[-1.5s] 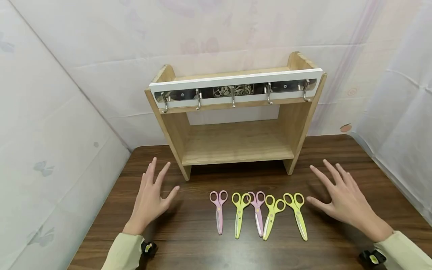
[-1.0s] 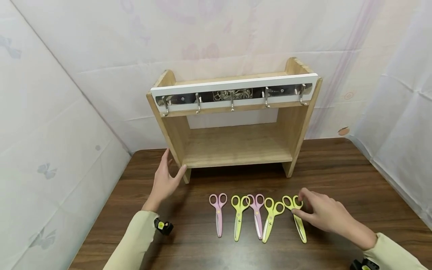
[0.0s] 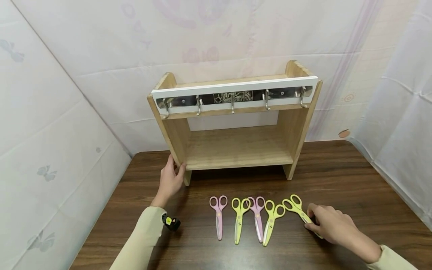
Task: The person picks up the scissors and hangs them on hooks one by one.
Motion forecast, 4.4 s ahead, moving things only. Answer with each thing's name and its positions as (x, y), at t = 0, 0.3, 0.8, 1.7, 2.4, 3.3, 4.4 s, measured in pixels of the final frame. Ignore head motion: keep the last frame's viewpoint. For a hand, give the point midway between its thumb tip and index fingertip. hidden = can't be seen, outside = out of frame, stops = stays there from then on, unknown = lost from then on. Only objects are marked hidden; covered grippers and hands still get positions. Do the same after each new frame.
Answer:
yellow scissors: (300, 212) (301, 211) (302, 211) (305, 191) (311, 147) (305, 124) (297, 124)
right hand: (303, 224) (304, 223) (305, 223) (311, 201) (317, 155) (305, 133) (297, 135)

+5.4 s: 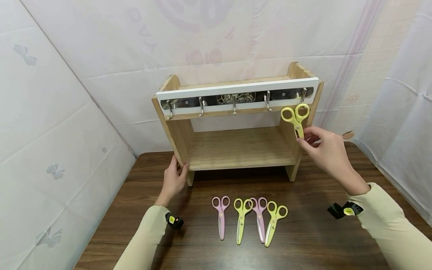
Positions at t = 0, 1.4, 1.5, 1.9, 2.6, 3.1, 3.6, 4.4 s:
yellow scissors: (273, 221) (273, 221) (273, 221) (273, 221) (273, 222) (283, 222) (293, 216) (292, 211)
right hand: (294, 138) (273, 202) (270, 208) (262, 219) (264, 226) (277, 225) (297, 222) (297, 216)

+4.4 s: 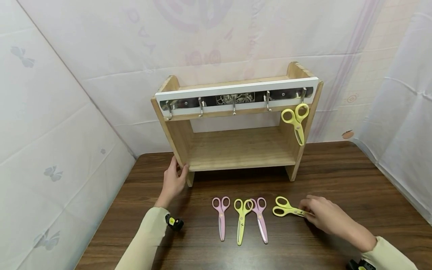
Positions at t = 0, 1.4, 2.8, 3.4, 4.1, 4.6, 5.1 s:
yellow scissors: (292, 211) (287, 172) (267, 126) stops
right hand: (298, 217) (292, 177) (268, 136) (267, 137) (267, 139) stops

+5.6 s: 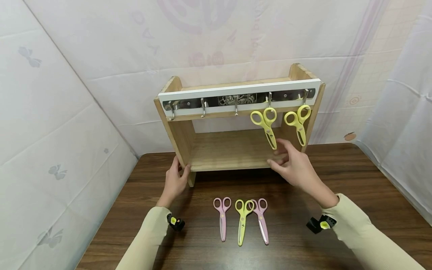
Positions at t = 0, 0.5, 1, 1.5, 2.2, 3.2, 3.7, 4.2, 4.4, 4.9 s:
pink scissors: (261, 218) (261, 218) (261, 218) (261, 218) (267, 215) (273, 211) (271, 204) (271, 202) (271, 202) (271, 192)
right hand: (267, 151) (262, 192) (256, 216) (255, 221) (264, 218) (280, 217) (278, 209) (278, 209) (278, 209) (278, 197)

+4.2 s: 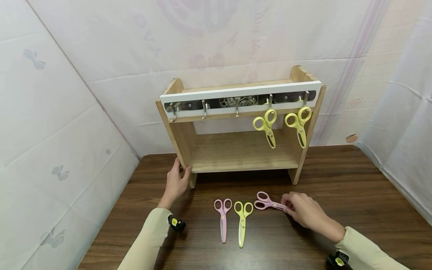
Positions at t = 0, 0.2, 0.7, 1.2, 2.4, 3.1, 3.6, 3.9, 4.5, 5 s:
pink scissors: (272, 204) (272, 204) (271, 193) (258, 170) (239, 133) stops
right hand: (279, 211) (279, 211) (279, 198) (266, 175) (241, 148) (241, 150) (239, 148) (239, 147) (239, 147) (240, 156)

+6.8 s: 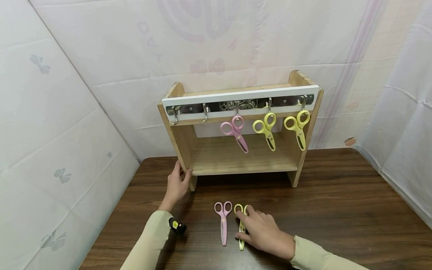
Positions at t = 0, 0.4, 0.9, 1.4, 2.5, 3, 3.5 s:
yellow scissors: (242, 224) (242, 225) (249, 224) (248, 224) (250, 218) (250, 215) (246, 199)
right hand: (231, 228) (231, 229) (241, 229) (254, 229) (257, 224) (257, 218) (254, 196)

